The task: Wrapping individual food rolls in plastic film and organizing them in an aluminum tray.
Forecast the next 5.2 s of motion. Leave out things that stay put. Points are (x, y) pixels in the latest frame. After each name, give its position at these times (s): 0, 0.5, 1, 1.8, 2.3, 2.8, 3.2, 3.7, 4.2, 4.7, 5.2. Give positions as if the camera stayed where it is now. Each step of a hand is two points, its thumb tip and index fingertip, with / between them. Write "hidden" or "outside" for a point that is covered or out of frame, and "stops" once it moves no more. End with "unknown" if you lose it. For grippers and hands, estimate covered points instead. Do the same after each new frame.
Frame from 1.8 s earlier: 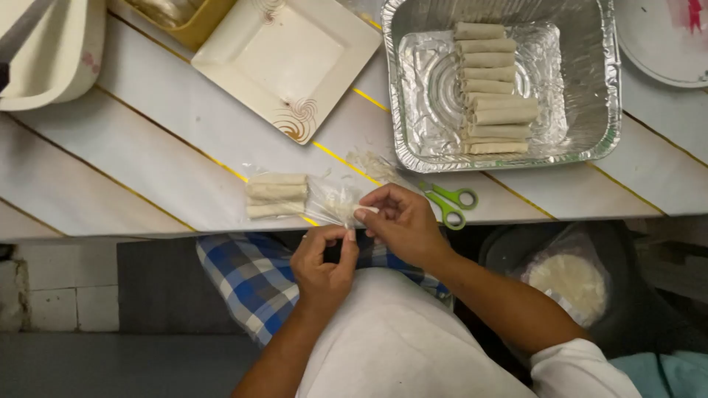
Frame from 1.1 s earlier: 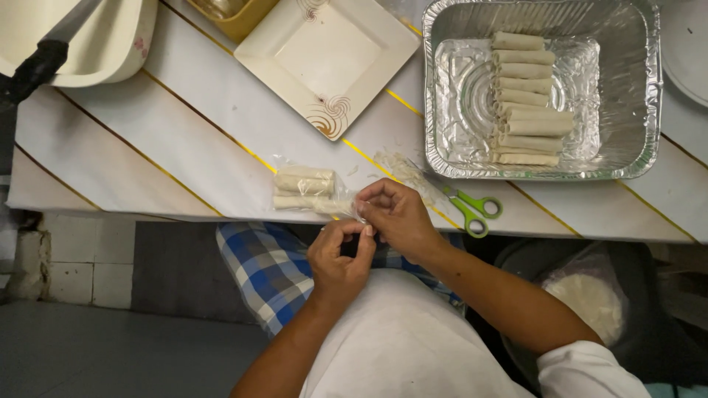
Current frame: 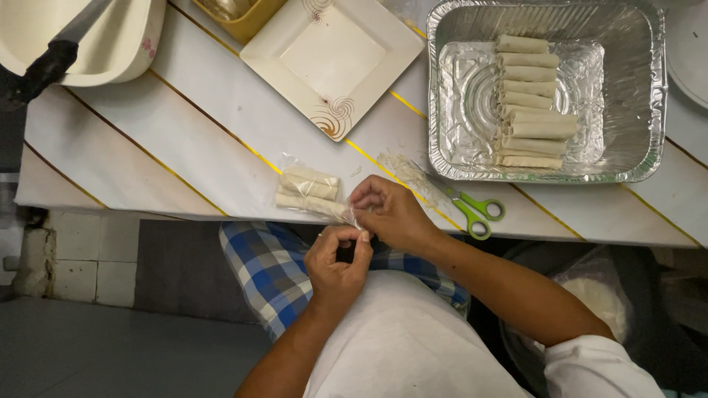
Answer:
clear plastic bag of spring rolls: (312, 192) (310, 194) (309, 193) (313, 193) (318, 190) (314, 188) (289, 193) (300, 195) (320, 196) (312, 216) (321, 213)
single spring roll: (327, 207) (319, 207) (306, 193) hidden hidden hidden hidden hidden hidden hidden hidden
left hand: (366, 232)/(364, 239) (366, 236)/(365, 243) (367, 240)/(365, 245) (365, 233)/(363, 237) (362, 215)/(360, 215) (343, 233)/(308, 155) (328, 204)/(310, 182) (335, 212)/(325, 188) (335, 218)/(325, 196) (337, 226)/(330, 203) (340, 229)/(328, 213)
right hand: (355, 214)/(353, 197) (358, 218)/(351, 201) (328, 209)/(332, 181) (357, 187)/(353, 181) (368, 180)/(359, 173) (320, 160)/(310, 156) (291, 165)/(281, 156) (290, 160)/(289, 139) (303, 245)/(285, 168) (286, 221)/(304, 213) (312, 197)/(322, 187)

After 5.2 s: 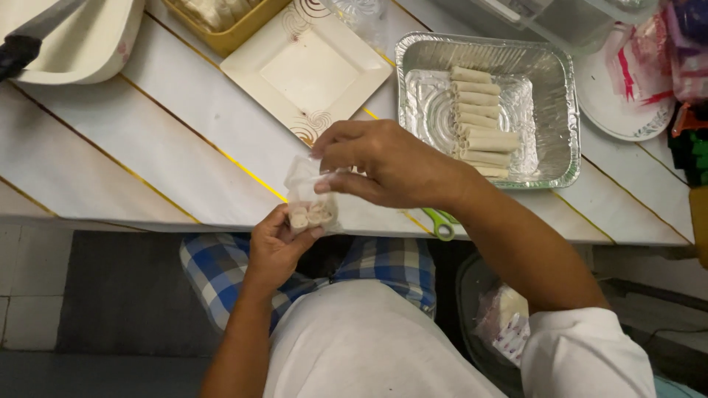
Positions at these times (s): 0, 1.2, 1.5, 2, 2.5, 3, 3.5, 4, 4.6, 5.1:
clear plastic bag of spring rolls: (312, 207) (339, 213) (342, 226) (348, 242) (358, 245) (340, 221) (328, 227) (316, 188) (318, 190) (330, 184)
left hand: (324, 227)/(312, 213) (335, 233)/(319, 212) (345, 250)/(332, 218) (358, 259)/(349, 237) (357, 270)/(354, 233) (339, 222)/(336, 192) (319, 216)/(309, 206) (302, 187)/(300, 189) (303, 183)/(294, 182) (312, 179)/(307, 158)
right hand: (314, 182)/(322, 175) (366, 221)/(356, 151) (334, 204)/(335, 200) (342, 251)/(350, 243) (352, 222)/(365, 222) (332, 224)/(334, 214) (322, 212)/(333, 200) (325, 198)/(338, 183) (328, 198)/(334, 179) (338, 166)/(329, 153)

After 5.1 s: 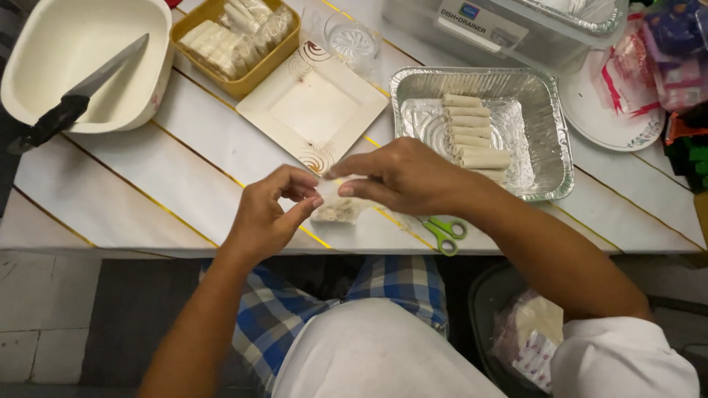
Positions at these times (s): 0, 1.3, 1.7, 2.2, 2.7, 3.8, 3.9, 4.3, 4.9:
clear plastic bag of spring rolls: (335, 205) (352, 207) (343, 202) (359, 199) (356, 198) (352, 224) (354, 233) (348, 244) (344, 246)
left hand: (320, 202)/(315, 184) (344, 175)/(343, 172) (326, 167)/(339, 171) (349, 182)/(357, 183) (347, 164)/(361, 167) (363, 246)/(357, 227) (360, 255)/(356, 233) (359, 264)/(350, 249) (348, 249)/(334, 239)
right hand: (340, 188)/(332, 177) (359, 200)/(370, 188) (357, 192)/(371, 188) (352, 165)/(346, 156) (338, 203)/(334, 188) (350, 147)/(324, 168) (349, 145)/(330, 168) (344, 211)/(338, 191) (359, 253)/(357, 253)

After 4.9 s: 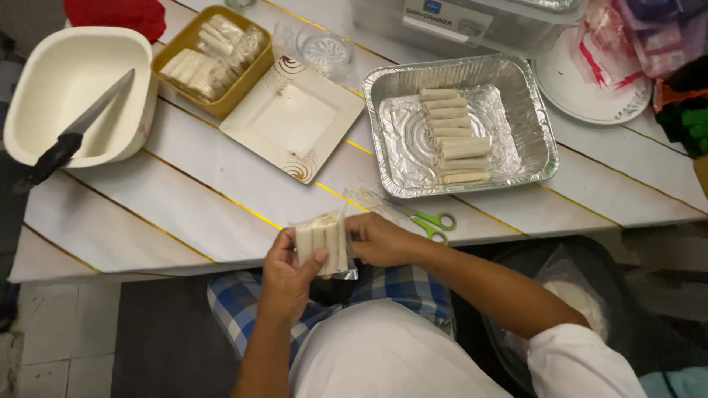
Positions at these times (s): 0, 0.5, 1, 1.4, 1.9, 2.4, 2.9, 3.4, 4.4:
clear plastic bag of spring rolls: (322, 244) (317, 244) (253, 208) (137, 121) (165, 50) (174, 34) (167, 40) (167, 47) (190, 36)
left hand: (324, 247)/(312, 238) (315, 240)/(307, 238) (239, 206)/(237, 214) (127, 117)/(122, 126) (159, 45)/(143, 44) (172, 37)/(163, 33) (156, 40)/(146, 36) (152, 41)/(144, 34) (176, 34)/(195, 24)
right hand: (338, 250)/(336, 250) (331, 253)/(327, 258) (305, 238)/(285, 256) (298, 245)/(293, 241) (284, 242)/(285, 231) (282, 238)/(284, 226) (279, 237)/(284, 225) (280, 236)/(285, 224) (279, 231)/(282, 218)

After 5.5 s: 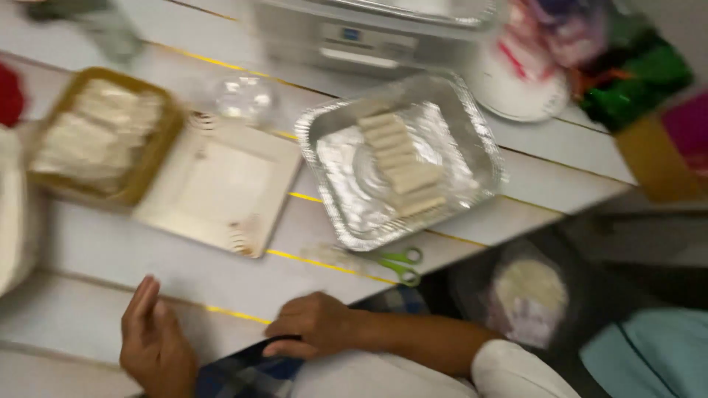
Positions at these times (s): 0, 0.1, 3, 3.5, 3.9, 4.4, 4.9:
empty clear plastic bag: hidden hidden outside outside outside (292, 310) (268, 360)
left hand: (157, 302)/(150, 284) (184, 304)/(175, 287) unknown
right hand: (266, 354)/(267, 337) (276, 351)/(274, 337) outside outside outside (287, 294)/(256, 260) (274, 336)/(254, 281)

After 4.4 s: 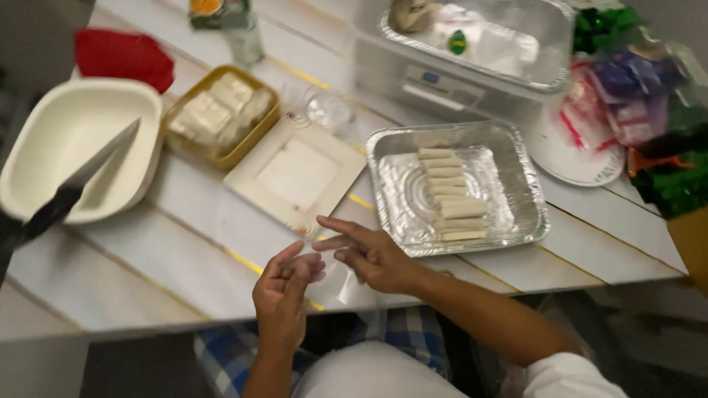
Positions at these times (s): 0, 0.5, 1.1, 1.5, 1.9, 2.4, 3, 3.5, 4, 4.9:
empty clear plastic bag: (338, 271) (307, 311) (309, 315) (301, 275) (308, 232) (291, 235) (283, 255) (313, 295) (308, 290) (309, 314)
left hand: (301, 263)/(300, 244) (272, 276)/(240, 255) (279, 274)/(265, 261) (273, 245)/(273, 240) (290, 248)/(292, 242) (269, 235)/(268, 236) (257, 239)/(251, 225) (289, 267)/(299, 257) (291, 265)/(298, 296) (293, 277)/(298, 312)
right hand: (340, 254)/(321, 218) (315, 293)/(309, 241) (311, 288)/(306, 253) (297, 224)/(301, 229) (323, 181)/(327, 182) (318, 189)/(318, 175) (308, 215)/(306, 224) (295, 261)/(299, 273) (301, 266)/(303, 277) (298, 293)/(305, 297)

